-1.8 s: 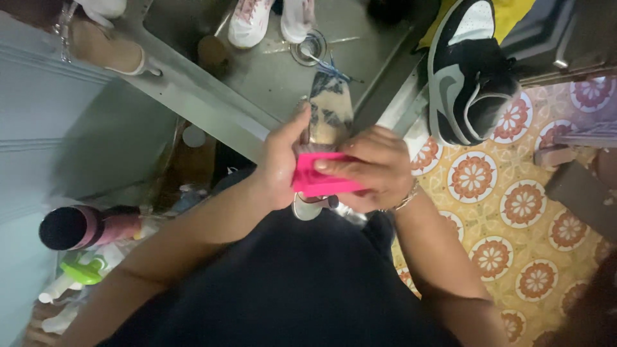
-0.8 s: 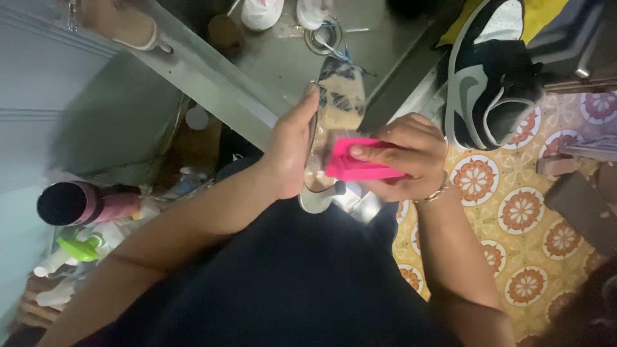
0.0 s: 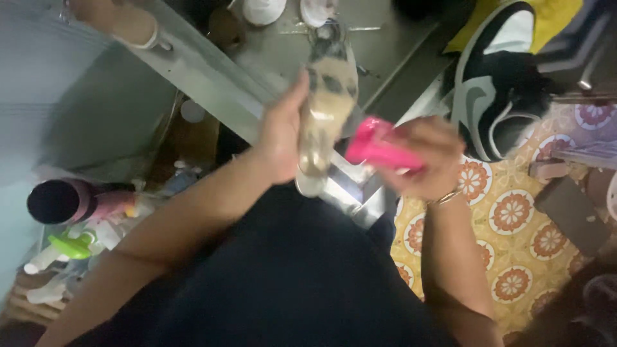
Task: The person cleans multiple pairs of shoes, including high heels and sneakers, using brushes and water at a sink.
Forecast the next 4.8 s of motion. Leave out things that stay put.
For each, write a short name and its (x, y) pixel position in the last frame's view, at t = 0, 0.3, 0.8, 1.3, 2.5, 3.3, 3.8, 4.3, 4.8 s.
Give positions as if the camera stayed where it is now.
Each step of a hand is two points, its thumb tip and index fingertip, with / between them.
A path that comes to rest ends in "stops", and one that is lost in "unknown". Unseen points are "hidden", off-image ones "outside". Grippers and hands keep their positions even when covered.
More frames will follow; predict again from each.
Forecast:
beige high-heeled sandal: (325, 108) (294, 44) (280, 21) (278, 17) (276, 8) (301, 32) (355, 109) (366, 133) (364, 141)
pink scrub brush: (381, 147) (389, 62) (333, 59) hidden (336, 74) stops
white and blue toothbrush: (351, 58) (351, 58) (350, 38) (349, 22) outside (335, 31) (389, 138) (408, 154) (389, 174)
left hand: (302, 73)/(346, 88) (261, 13)/(300, 22) outside/(285, 2) (276, 17)/(289, 4) (263, 10)/(284, 9) (280, 32)/(306, 42) (329, 104)/(355, 109) (340, 123)/(368, 134) (337, 130)/(365, 141)
right hand: (377, 160)/(384, 141) (378, 76)/(394, 62) (340, 45)/(347, 41) (336, 57)/(344, 45) outside (360, 58)/(362, 49) (396, 149)/(401, 151) (406, 166)/(414, 173) (401, 172)/(408, 185)

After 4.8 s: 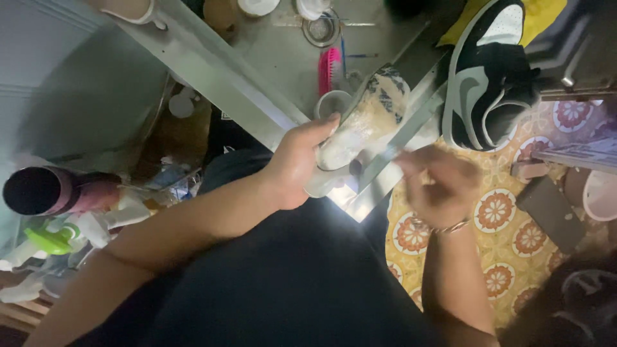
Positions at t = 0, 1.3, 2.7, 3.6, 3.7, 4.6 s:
beige high-heeled sandal: (361, 125) (360, 111) (362, 107) (360, 102) (359, 98) (365, 112)
white and blue toothbrush: (388, 154) (368, 168) (374, 165) (395, 144) (367, 165) (382, 157)
left hand: (335, 114)/(361, 126) (324, 101)/(356, 111) (322, 100)/(351, 108) (324, 98)/(353, 111) (323, 98)/(354, 112) (328, 105)/(356, 116)

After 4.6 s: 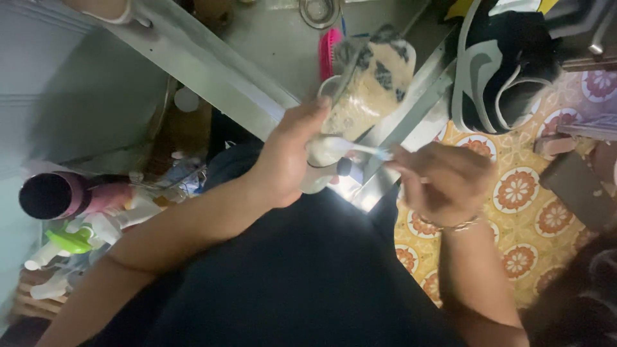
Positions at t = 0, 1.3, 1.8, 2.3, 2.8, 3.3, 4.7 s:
beige high-heeled sandal: (360, 104) (363, 110) (364, 118) (367, 131) (372, 142) stops
white and blue toothbrush: (380, 152) (385, 147) (422, 127) (404, 122) (389, 141) (385, 144) (400, 128)
left hand: (318, 100)/(351, 108) (327, 113)/(359, 125) (330, 113)/(361, 130) (336, 120)/(365, 138) (344, 126)/(371, 146) (347, 129)/(372, 142) (342, 128)/(368, 144)
right hand: (398, 151)/(408, 159) (417, 148)/(413, 152) (436, 133)/(434, 132) (441, 121)/(427, 114) (440, 126)/(427, 116) (455, 95)/(445, 92) (449, 117)/(437, 119)

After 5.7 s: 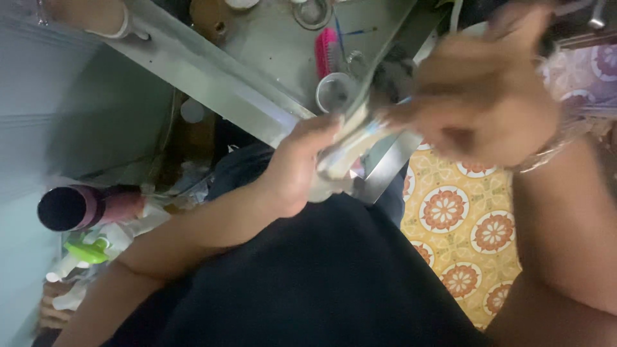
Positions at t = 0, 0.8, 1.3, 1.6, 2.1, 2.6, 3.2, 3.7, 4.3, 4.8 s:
beige high-heeled sandal: (357, 125) (356, 118) (360, 111) (361, 110) (356, 95) (338, 75) (342, 64) (333, 70) (354, 59) (351, 66)
white and blue toothbrush: (370, 129) (397, 111) (429, 87) (408, 102) (421, 99) (404, 105) (378, 134) (346, 153) (377, 131) (395, 126)
left hand: (333, 116)/(361, 127) (323, 118)/(349, 118) (325, 113)/(354, 121) (324, 111)/(355, 120) (318, 108)/(350, 110) (291, 97)/(332, 96) (292, 95)/(329, 95) (319, 134)/(312, 106) (303, 93)/(335, 92) (305, 86)/(343, 89)
right hand: (438, 81)/(436, 80) (439, 99)/(427, 99) (435, 110)/(423, 117) (443, 111)/(425, 104) (445, 101)/(429, 103) (412, 110)/(413, 118) (390, 140)/(392, 140) (375, 157)/(373, 155) (394, 141)/(392, 139) (401, 133)/(417, 145)

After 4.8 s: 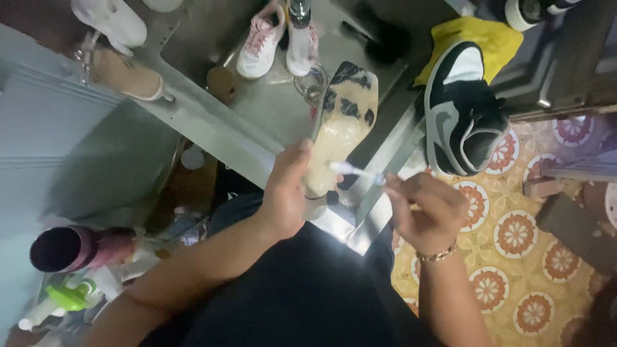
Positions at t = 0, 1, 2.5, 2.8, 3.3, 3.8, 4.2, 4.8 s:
beige high-heeled sandal: (339, 130) (350, 141) (344, 173) (344, 172) (343, 172) (341, 167) stops
white and blue toothbrush: (376, 178) (410, 161) (408, 159) (404, 161) (419, 149) (419, 165) (412, 182) (387, 189)
left hand: (302, 144)/(333, 147) (315, 154)/(345, 161) (313, 172)/(337, 182) (310, 173)/(332, 185) (308, 172)/(334, 182) (299, 167)/(331, 177) (298, 168)/(333, 179) (300, 167)/(333, 173)
right hand: (381, 185)/(394, 195) (409, 173)/(422, 187) (418, 167)/(424, 180) (416, 165)/(424, 173) (418, 166)/(425, 180) (418, 182)/(422, 189) (430, 177)/(434, 183) (413, 179)/(429, 200)

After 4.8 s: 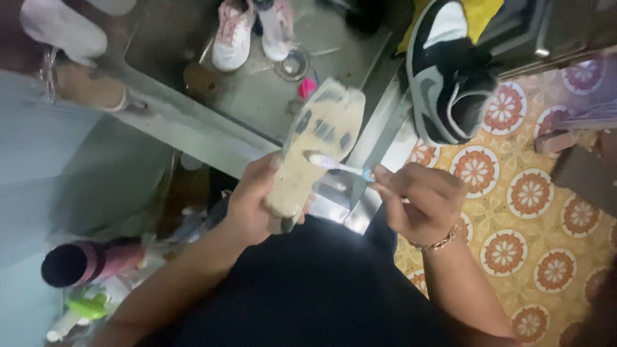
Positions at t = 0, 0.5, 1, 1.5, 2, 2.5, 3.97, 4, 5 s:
beige high-heeled sandal: (310, 154) (318, 153) (321, 173) (330, 189) (331, 196) (334, 196) (311, 139) (309, 140) (309, 125)
white and blue toothbrush: (364, 173) (349, 170) (382, 153) (380, 155) (367, 164) (389, 147) (363, 154) (352, 163) (328, 192)
left hand: (269, 163)/(307, 165) (286, 160)/(319, 159) (292, 180)/(320, 177) (297, 192)/(326, 190) (302, 200)/(329, 194) (301, 201)/(330, 197) (282, 160)/(313, 152) (280, 159)/(313, 152) (273, 156)/(312, 151)
right hand: (390, 160)/(409, 180) (373, 163)/(378, 170) (389, 155)/(389, 155) (386, 150)/(397, 155) (388, 151)/(399, 153) (399, 140)/(404, 142) (371, 152)/(380, 157) (367, 158)/(376, 165) (349, 184)/(363, 192)

